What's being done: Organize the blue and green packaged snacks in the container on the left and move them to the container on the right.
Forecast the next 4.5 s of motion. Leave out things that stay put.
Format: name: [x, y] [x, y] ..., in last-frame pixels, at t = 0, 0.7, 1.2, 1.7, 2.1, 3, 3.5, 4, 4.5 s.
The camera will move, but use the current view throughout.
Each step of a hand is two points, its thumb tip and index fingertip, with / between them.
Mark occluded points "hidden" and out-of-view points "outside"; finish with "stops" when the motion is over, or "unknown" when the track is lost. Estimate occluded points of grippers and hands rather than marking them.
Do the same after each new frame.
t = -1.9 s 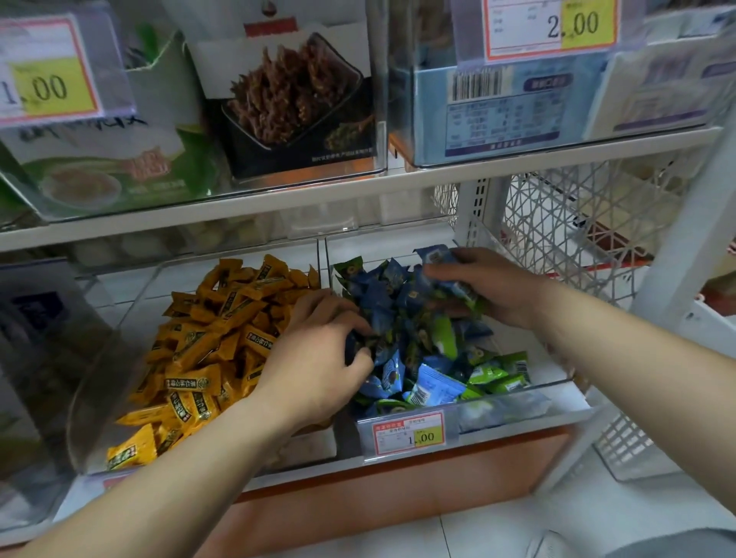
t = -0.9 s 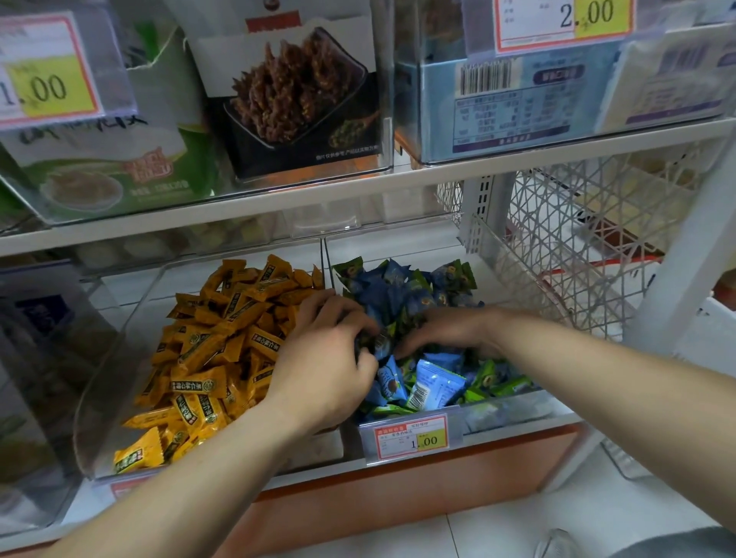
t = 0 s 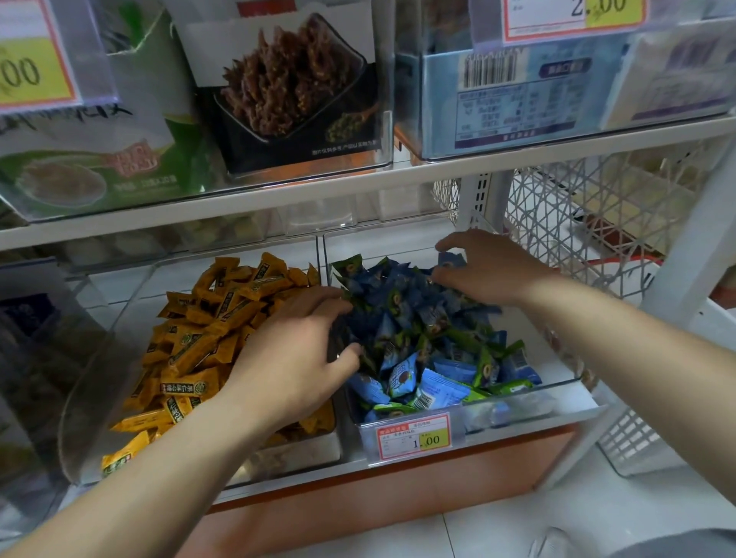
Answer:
left hand: [361, 341]/[353, 296] [352, 343]/[352, 310] [352, 343]/[353, 313] [351, 343]/[352, 312] [347, 349]/[354, 318] [349, 351]/[354, 320] [350, 352]/[357, 321] [362, 335]/[355, 297] [415, 280]/[366, 282]
right hand: [427, 271]/[430, 246] [381, 388]/[383, 339] [403, 284]/[411, 291] [367, 343]/[362, 322] [389, 357]/[376, 324] [371, 412]/[354, 364] [413, 319]/[411, 280] [412, 362]/[412, 305] [491, 289]/[505, 238]

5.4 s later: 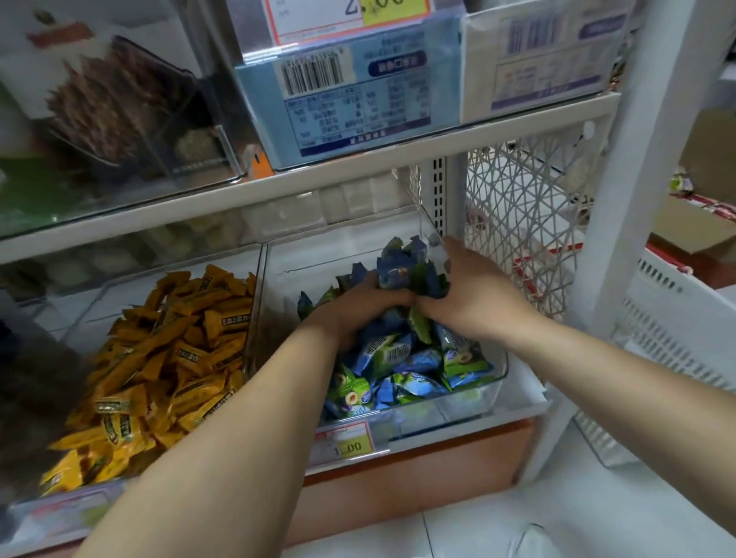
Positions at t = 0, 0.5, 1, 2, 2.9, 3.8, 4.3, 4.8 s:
blue and green snack packets: [397, 334] [386, 322] [384, 348] [372, 362] [369, 359] [374, 352] [382, 347] [372, 323]
left hand: [419, 302]/[412, 286] [380, 254]/[372, 253] [414, 273]/[404, 257] [460, 370]/[445, 323] [413, 320]/[412, 288] [413, 352]/[413, 323] [372, 318]/[366, 296] [292, 396]/[304, 358]
right hand: [406, 296]/[436, 239] [422, 312]/[442, 234] [437, 283]/[441, 235] [458, 288]/[447, 231] [454, 288]/[445, 231] [454, 288]/[443, 233] [454, 289]/[441, 236] [363, 377]/[366, 349]

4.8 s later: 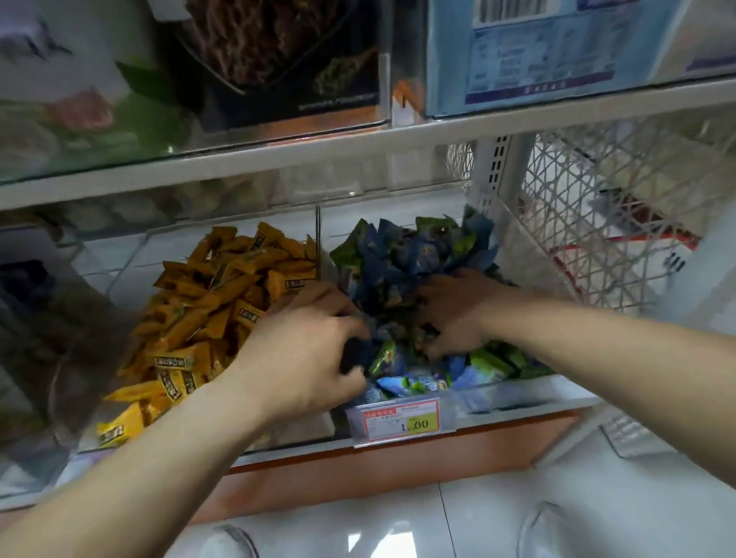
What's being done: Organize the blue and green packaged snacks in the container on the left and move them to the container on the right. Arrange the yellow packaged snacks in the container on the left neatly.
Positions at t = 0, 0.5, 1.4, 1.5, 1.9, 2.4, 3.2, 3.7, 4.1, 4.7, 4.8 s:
blue and green snack packets: [420, 299] [424, 297] [188, 314] stops
yellow snack packets: [219, 316] [219, 316] [219, 316] [219, 316] [239, 338] [253, 339] [254, 340] [248, 340] [258, 337] [252, 339] [247, 337]
left hand: [367, 368]/[371, 329] [370, 360]/[377, 331] [143, 451]/[161, 393] [92, 428]/[105, 382] [67, 387]/[67, 348] [67, 392]/[69, 346] [72, 390]/[75, 344] [69, 394]/[76, 347] [72, 392]/[76, 343] [78, 392]/[78, 343] [78, 392]/[79, 341]
right hand: [419, 354]/[416, 325] [421, 321]/[407, 303] [165, 438]/[151, 415] [105, 417]/[108, 398] [108, 409]/[138, 356] [135, 367]/[185, 333] [115, 407]/[170, 364] [129, 401]/[149, 375] [150, 394]/[158, 376] [125, 365]/[134, 339] [115, 340]/[131, 312]

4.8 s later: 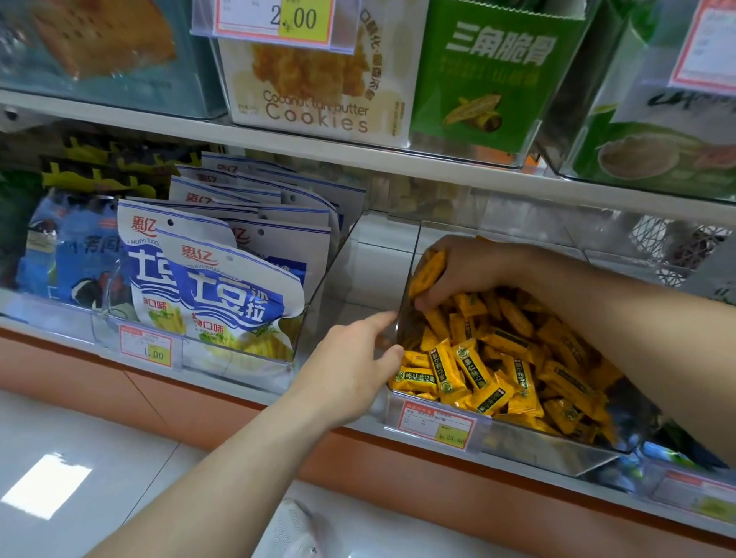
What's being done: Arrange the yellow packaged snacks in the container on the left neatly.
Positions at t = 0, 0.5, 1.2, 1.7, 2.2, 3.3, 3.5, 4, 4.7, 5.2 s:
yellow snack packets: [500, 345] [506, 346] [496, 342] [497, 342] [493, 346] [502, 349] [500, 353] [507, 344] [506, 344] [497, 328]
left hand: [401, 339]/[396, 296] [404, 344]/[398, 309] [401, 340]/[399, 309] [404, 345]/[403, 315] [404, 344]/[401, 313] [404, 345]/[399, 314] [402, 345]/[397, 312] [404, 347]/[397, 312] [411, 304]/[408, 281] [660, 388]/[630, 321]
right hand: [414, 305]/[418, 285] [487, 316]/[459, 265] [406, 376]/[407, 352] [400, 378]/[399, 357] [403, 379]/[400, 358] [406, 358]/[409, 332] [411, 341]/[415, 316] [434, 275]/[442, 263] [487, 283]/[475, 250] [624, 344]/[604, 321]

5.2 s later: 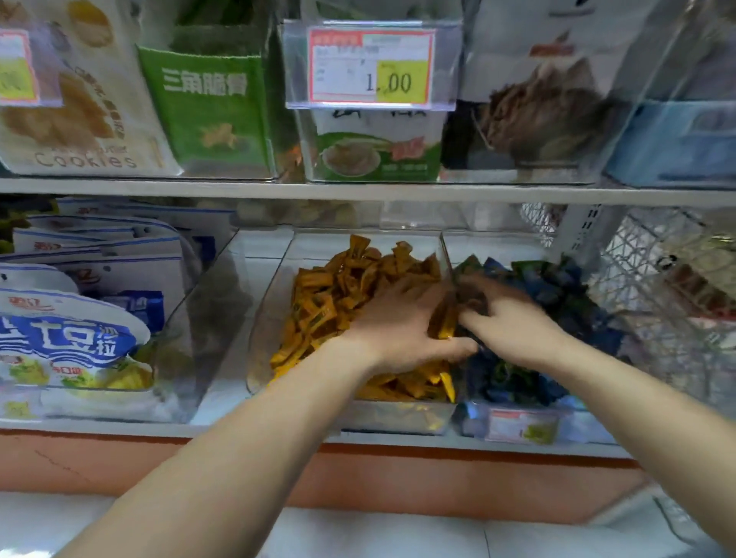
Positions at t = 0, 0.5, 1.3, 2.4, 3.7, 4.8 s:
left hand: [473, 341]/[459, 289] [382, 322]/[387, 298] [445, 358]/[431, 288] [429, 352]/[415, 304] [396, 288]/[393, 267] [422, 324]/[372, 296]
right hand: [452, 310]/[439, 293] [450, 309]/[447, 273] stops

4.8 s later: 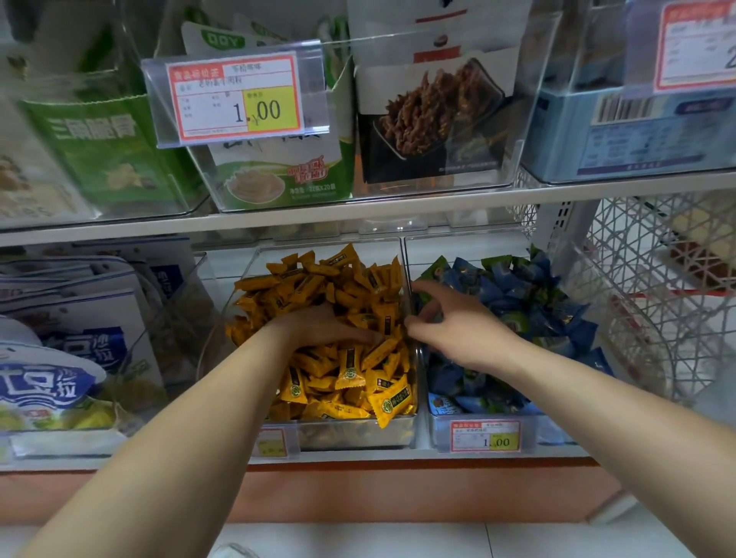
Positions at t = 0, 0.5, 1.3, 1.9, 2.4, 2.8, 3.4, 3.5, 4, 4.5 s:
yellow snack packets: [333, 339] [332, 337] [329, 338] [319, 344] [320, 343] [328, 340] [314, 339] [314, 342] [308, 338] [321, 332]
left hand: [383, 335]/[344, 308] [379, 326]/[346, 314] [355, 290]/[358, 301] [324, 267]/[334, 279] [292, 276]/[302, 260] [333, 395]/[337, 330] [313, 333]/[305, 285] [309, 327]/[300, 286] [346, 375]/[316, 321] [329, 358]/[286, 310]
right hand: [399, 318]/[406, 278] [397, 318]/[394, 296] [355, 332]/[363, 282] [330, 357]/[341, 300] [335, 302]/[331, 252] [334, 341]/[331, 303] [350, 427]/[324, 348] [348, 403]/[328, 330] [321, 305]/[323, 283] [362, 361]/[384, 289]

